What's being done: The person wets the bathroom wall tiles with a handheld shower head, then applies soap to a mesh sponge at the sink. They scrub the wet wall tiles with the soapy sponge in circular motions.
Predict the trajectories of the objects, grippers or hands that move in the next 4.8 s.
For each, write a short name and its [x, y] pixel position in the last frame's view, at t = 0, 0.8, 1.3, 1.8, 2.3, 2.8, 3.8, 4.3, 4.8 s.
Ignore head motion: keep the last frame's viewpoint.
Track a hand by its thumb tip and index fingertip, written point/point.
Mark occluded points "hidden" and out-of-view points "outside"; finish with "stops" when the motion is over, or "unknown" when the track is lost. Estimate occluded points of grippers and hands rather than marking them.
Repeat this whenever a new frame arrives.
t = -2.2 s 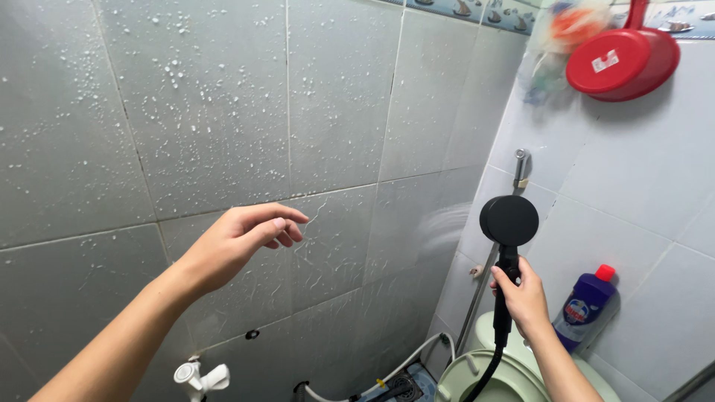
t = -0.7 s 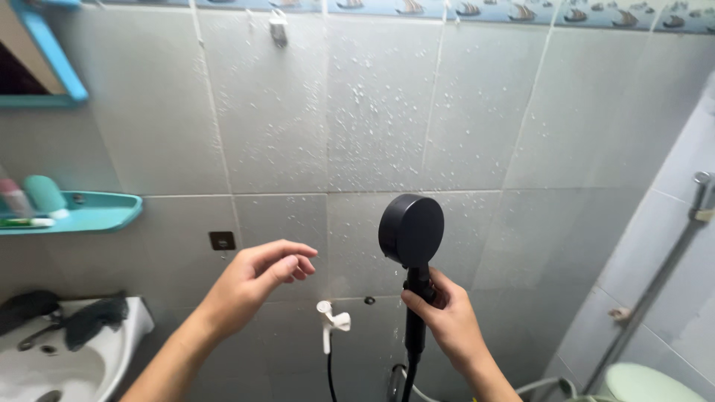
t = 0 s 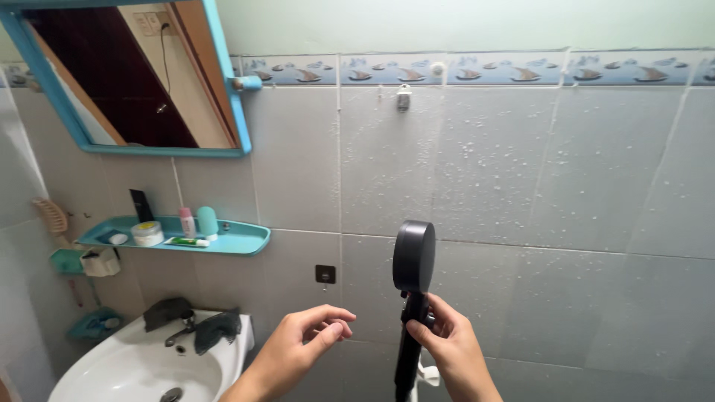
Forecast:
black handheld shower head: [414, 295] [235, 285] [234, 294] [252, 272] [345, 201] [390, 44] [393, 11] [389, 74] [389, 74]
left hand: [341, 328]/[353, 324] [235, 313]/[239, 288] [245, 297]/[233, 278] [257, 268]/[250, 259] [293, 223]/[302, 210] [311, 156]/[328, 156] [342, 130]/[357, 133] [357, 163]/[371, 165] [379, 284]/[383, 288]
right hand: [409, 323]/[410, 295] [229, 298]/[224, 282] [262, 329]/[260, 315] [268, 314]/[276, 301] [313, 230]/[327, 211] [358, 93]/[376, 75] [371, 62]/[387, 40] [396, 136]/[394, 144] [428, 309]/[429, 308]

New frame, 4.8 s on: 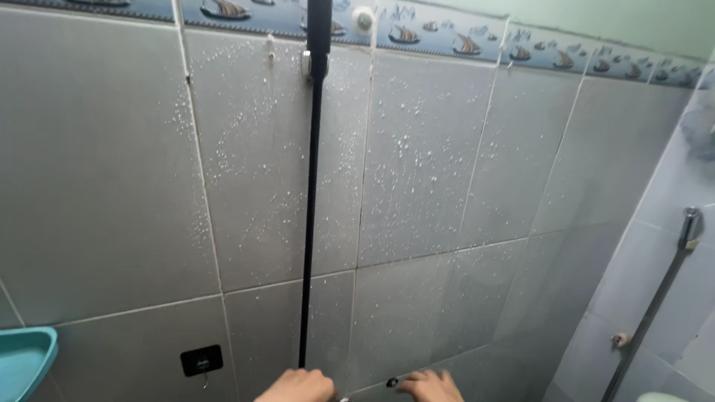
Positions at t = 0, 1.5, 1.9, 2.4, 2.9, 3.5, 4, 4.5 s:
left hand: [346, 397]/[345, 393] outside outside outside outside unknown
right hand: [402, 385]/[396, 377] outside outside outside outside outside unknown

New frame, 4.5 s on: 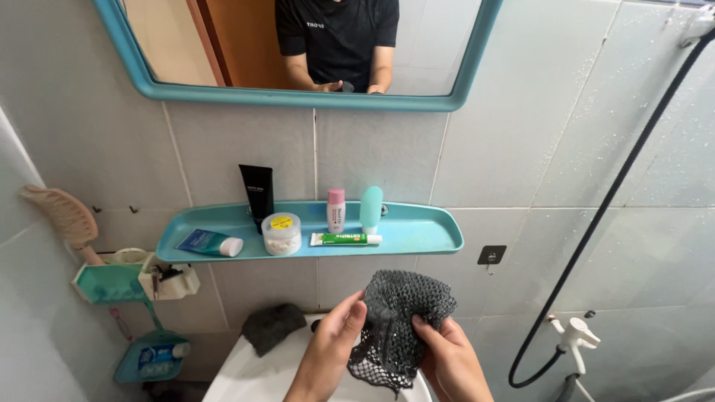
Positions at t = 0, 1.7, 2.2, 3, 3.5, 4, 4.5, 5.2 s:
dark mesh sponge: [398, 324] [379, 368] [349, 362] [288, 350] [333, 351] [364, 371] [372, 379] [356, 368]
red soap bottle with green pump: hidden hidden hidden [202, 397] [185, 373] [289, 380] [320, 375] [325, 383]
left hand: [364, 307]/[362, 292] [242, 388]/[249, 387] [216, 399]/outside [199, 380]/[199, 376] [180, 333]/[189, 328] [293, 338]/[299, 338] [330, 342]/[331, 346] [340, 342]/[345, 346]
right hand: [420, 317]/[408, 306] [389, 389]/[388, 378] unknown

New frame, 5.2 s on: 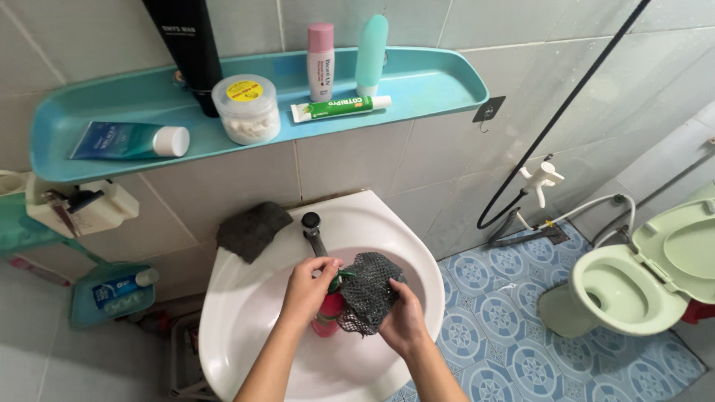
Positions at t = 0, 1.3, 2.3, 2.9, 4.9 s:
dark mesh sponge: [368, 290] [366, 290] [376, 302] [379, 301] [391, 314]
red soap bottle with green pump: [328, 307] [322, 304] [290, 314] [242, 287] [189, 354]
left hand: [336, 262]/[340, 263] [321, 264]/[322, 261] [299, 289]/[294, 277] [222, 265]/[216, 249] [172, 370]/[169, 341]
right hand: [392, 280]/[370, 276] [397, 276]/[370, 268] [416, 283]/[383, 275] [420, 281]/[387, 274] [420, 299]/[416, 299]

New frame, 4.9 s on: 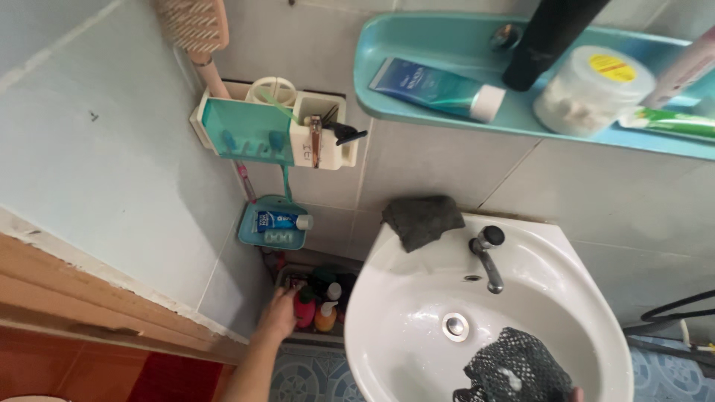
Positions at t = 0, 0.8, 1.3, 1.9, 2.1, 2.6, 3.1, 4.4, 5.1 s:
dark mesh sponge: [516, 371] [523, 381] [519, 355] [533, 338] [527, 360] [460, 340] [454, 312] [470, 307] [475, 318]
round black faucet knob: [493, 236] [493, 236] [493, 236] [493, 236] [493, 236] [493, 236] [498, 241] [493, 240] [505, 243]
left hand: [290, 316]/[294, 288] [487, 330]/[504, 347] [474, 331]/[497, 324] [514, 349]/[523, 339] [509, 358]/[524, 343] [452, 318]/[473, 320] [442, 288]/[455, 289] [453, 284]/[469, 284] [474, 315]/[477, 307]
right hand: [567, 377]/[554, 369] [564, 368]/[527, 345] [556, 382]/[546, 351] [537, 368]/[542, 334] [546, 364]/[533, 329] [473, 348]/[463, 332] [489, 255]/[497, 237] [499, 251]/[479, 232] [525, 283]/[526, 275]

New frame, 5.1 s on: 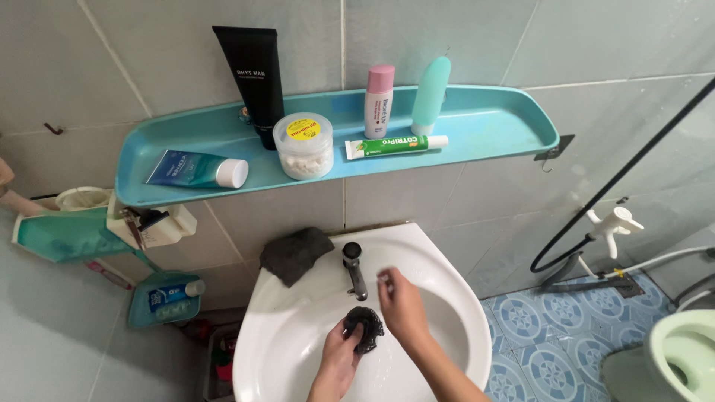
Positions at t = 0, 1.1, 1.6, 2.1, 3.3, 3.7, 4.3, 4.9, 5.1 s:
dark mesh sponge: [362, 328] [391, 372] [384, 387] hidden [376, 349] [368, 355] [360, 347] [361, 333] [362, 343]
left hand: [359, 326]/[363, 318] [374, 366]/[389, 352] [368, 367]/[387, 359] [364, 351]/[382, 348] [365, 337]/[374, 323] [360, 348]/[372, 334] [350, 345]/[363, 335] [353, 319]/[363, 327] [358, 317]/[367, 307]
right hand: [380, 283]/[383, 277] [398, 351]/[389, 329] [392, 363]/[381, 340] [376, 355]/[374, 331] [376, 366]/[382, 332] [374, 376]/[376, 347] [368, 367]/[365, 340] [356, 355]/[359, 316] [354, 382]/[365, 317]

